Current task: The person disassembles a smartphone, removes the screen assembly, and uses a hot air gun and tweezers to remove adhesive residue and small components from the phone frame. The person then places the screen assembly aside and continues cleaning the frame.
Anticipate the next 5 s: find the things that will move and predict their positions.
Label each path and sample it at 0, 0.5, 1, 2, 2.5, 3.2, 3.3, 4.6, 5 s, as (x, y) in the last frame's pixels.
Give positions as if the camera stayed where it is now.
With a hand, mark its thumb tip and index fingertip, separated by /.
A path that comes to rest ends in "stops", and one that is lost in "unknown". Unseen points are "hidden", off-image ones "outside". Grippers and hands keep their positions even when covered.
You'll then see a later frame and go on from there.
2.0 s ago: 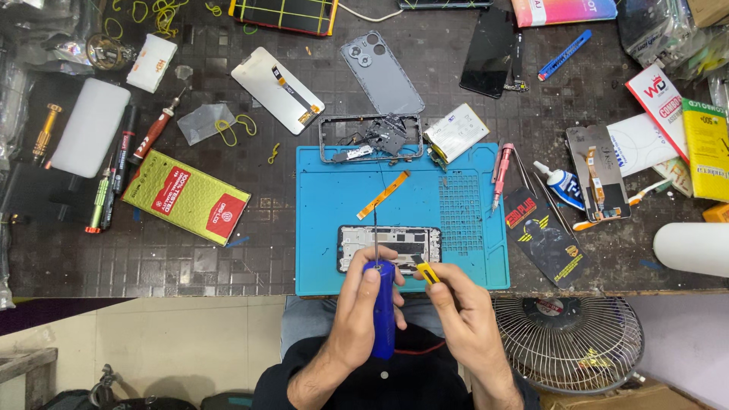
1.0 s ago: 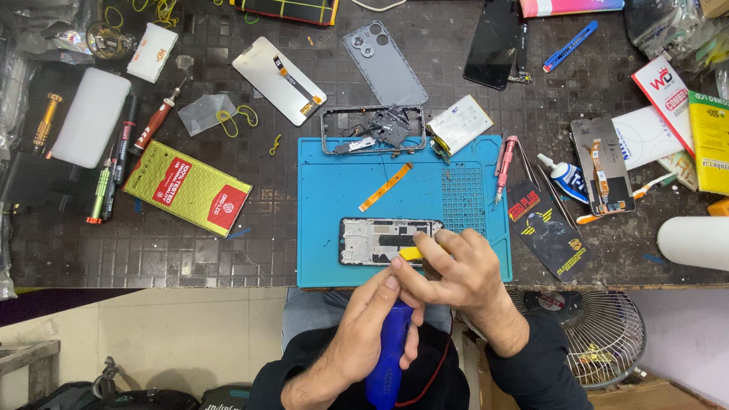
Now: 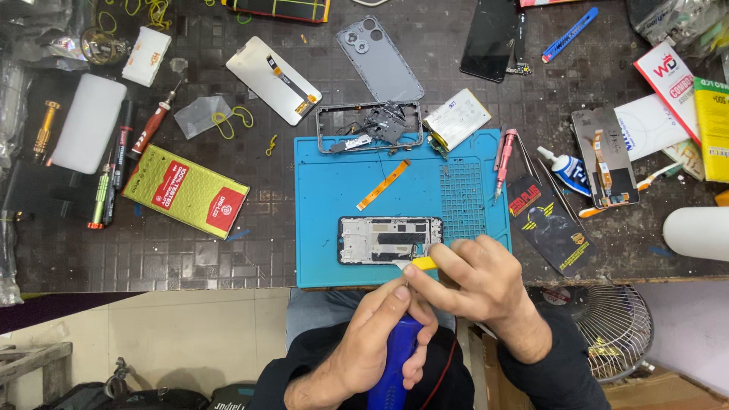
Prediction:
blue electric glue remover tool with red cord: (396, 359) (397, 392) (384, 365) (387, 358) (387, 360) (385, 371) (385, 364) (382, 324) (382, 315)
yellow utility knife: (427, 263) (463, 150) (422, 261) (416, 270) (421, 276) (486, 206) (424, 276) (424, 279) (433, 265)
left hand: (397, 285)/(421, 317) (403, 330)/(420, 369) (389, 293)/(408, 326) (403, 297)/(428, 311) (401, 294)/(426, 312) (399, 307)/(424, 319) (400, 298)/(422, 310) (411, 295)/(415, 288) (406, 284)/(410, 275)
right hand: (419, 266)/(404, 267) (464, 173)/(447, 155) (418, 261)/(403, 266) (402, 291)/(396, 273) (403, 297)/(401, 282) (470, 196)/(454, 196) (424, 276)/(412, 275) (427, 280)/(401, 276) (440, 256)/(410, 262)

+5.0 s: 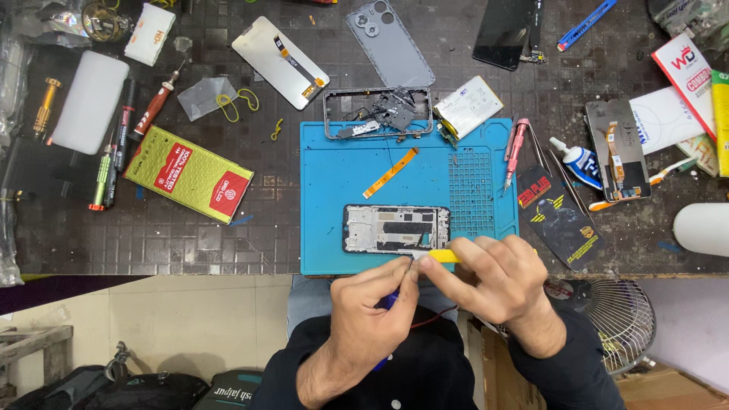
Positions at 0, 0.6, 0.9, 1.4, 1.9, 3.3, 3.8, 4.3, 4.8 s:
blue electric glue remover tool with red cord: (388, 305) (392, 301) (393, 301) (394, 299) (396, 300) (387, 331) (386, 336) (386, 348) (386, 353)
yellow utility knife: (444, 256) (443, 256) (443, 251) (442, 251) (445, 248) (558, 168) stops
left hand: (414, 275)/(418, 266) (418, 273)/(417, 259) (416, 273)/(418, 259) (412, 269)/(410, 255) (415, 272)/(409, 262) (412, 271)/(431, 285) (413, 274)/(432, 293) (412, 281)/(425, 313) (415, 285)/(427, 316)
right hand: (450, 248)/(420, 253) (450, 246)/(420, 252) (460, 244)/(421, 248) (457, 245)/(421, 250) (452, 245)/(423, 247) (467, 219)/(471, 193) (432, 243)/(425, 240) (435, 243)/(438, 241) (492, 210)/(475, 215)

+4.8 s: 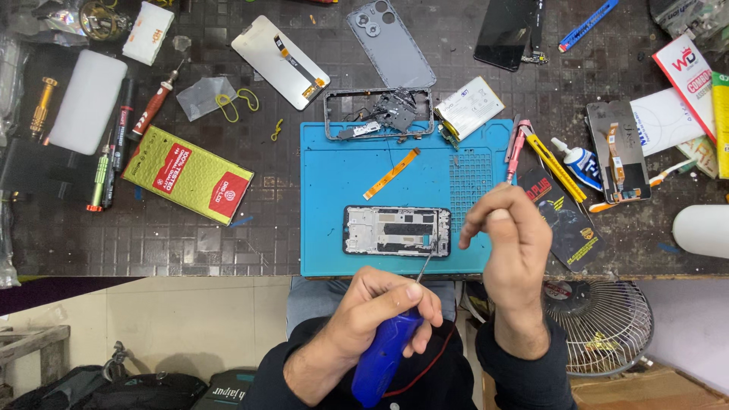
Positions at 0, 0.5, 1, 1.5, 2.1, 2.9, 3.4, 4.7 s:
left hand: (413, 287)/(426, 317) (421, 284)/(439, 314) (420, 286)/(438, 311) (414, 283)/(429, 315) (403, 284)/(418, 315) (413, 297)/(426, 331) (413, 299)/(425, 331) (432, 303)/(450, 326)
right hand: (489, 210)/(472, 216) (444, 242)/(443, 236) (438, 243)/(436, 245) (435, 235)/(441, 229) (416, 263)/(411, 263) (448, 260)/(435, 253) (441, 255)/(430, 265) (453, 260)/(445, 260)

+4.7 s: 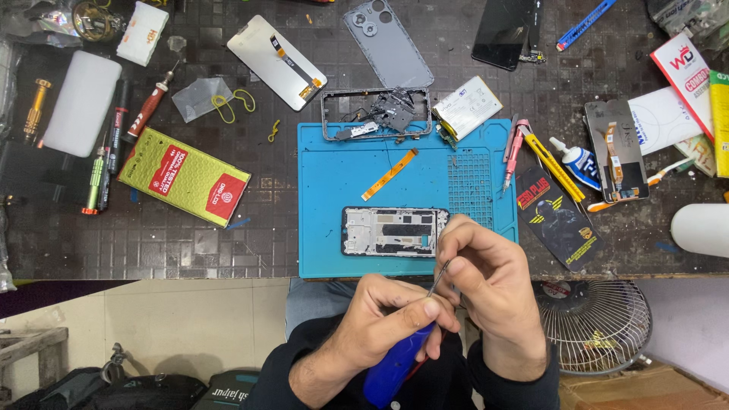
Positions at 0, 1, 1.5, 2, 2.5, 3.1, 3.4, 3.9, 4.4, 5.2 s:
blue electric glue remover tool with red cord: (394, 363) (389, 363) (397, 342) (400, 339) (405, 346) (403, 349) (403, 347) (403, 348) (398, 350) (398, 353)
left hand: (432, 304)/(450, 327) (419, 304)/(431, 335) (400, 267)/(444, 293) (403, 268)/(435, 285) (416, 280)/(442, 296) (420, 281)/(447, 307) (415, 277)/(446, 307) (406, 270)/(432, 304) (402, 267)/(429, 302) (414, 273)/(436, 312)
right hand: (453, 261)/(445, 261) (427, 278)/(427, 285) (512, 226)/(509, 224) (460, 252)/(465, 248) (430, 250)/(433, 242) (439, 249)/(438, 247) (435, 246)/(436, 247) (449, 249)/(451, 254) (424, 247)/(422, 245) (435, 253)/(435, 251)

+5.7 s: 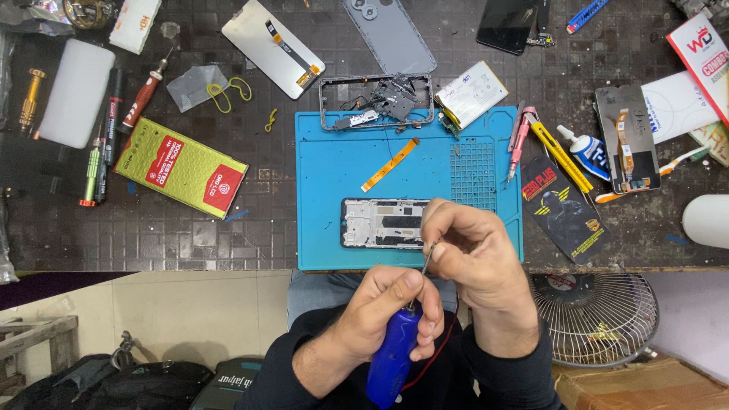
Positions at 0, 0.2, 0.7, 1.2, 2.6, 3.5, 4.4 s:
blue electric glue remover tool with red cord: (393, 353) (390, 355) (387, 354) (394, 357) (400, 342) (396, 303) (382, 316)
left hand: (410, 273)/(428, 317) (406, 267)/(417, 312) (395, 259)/(406, 306) (411, 277)/(429, 321) (430, 282)/(441, 288) (436, 286)/(442, 281) (357, 241)/(387, 271)
right hand: (433, 249)/(433, 250) (425, 250)/(427, 248) (442, 242)/(439, 252) (436, 247)/(431, 248) (446, 262)/(445, 237) (434, 263)/(429, 269) (398, 345)/(400, 272)

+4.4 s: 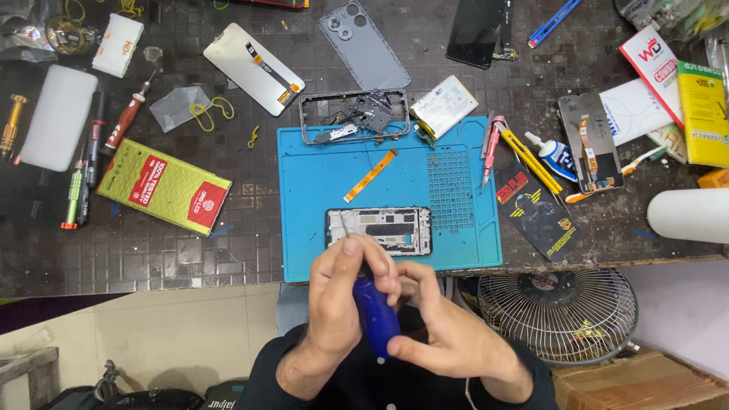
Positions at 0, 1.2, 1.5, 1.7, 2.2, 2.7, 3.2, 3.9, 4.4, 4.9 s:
blue electric glue remover tool with red cord: (376, 314) hidden hidden hidden hidden (432, 376) (409, 380) (397, 345) outside outside
left hand: (349, 243)/(379, 271) (125, 205)/(142, 237) (214, 177)/(226, 202) (290, 173)/(297, 194) (369, 204)/(369, 225) (429, 269)/(411, 308) (382, 265)/(384, 313) (300, 258)/(329, 288) (215, 285)/(246, 261) (358, 256)/(347, 202)
right hand: (392, 342)/(391, 274) (493, 381)/(488, 376) (508, 393)/(510, 386) outside/(519, 407) outside outside/(493, 406) (512, 369)/(503, 367) (406, 385)/(409, 330) (655, 291)/outside (697, 106)/outside

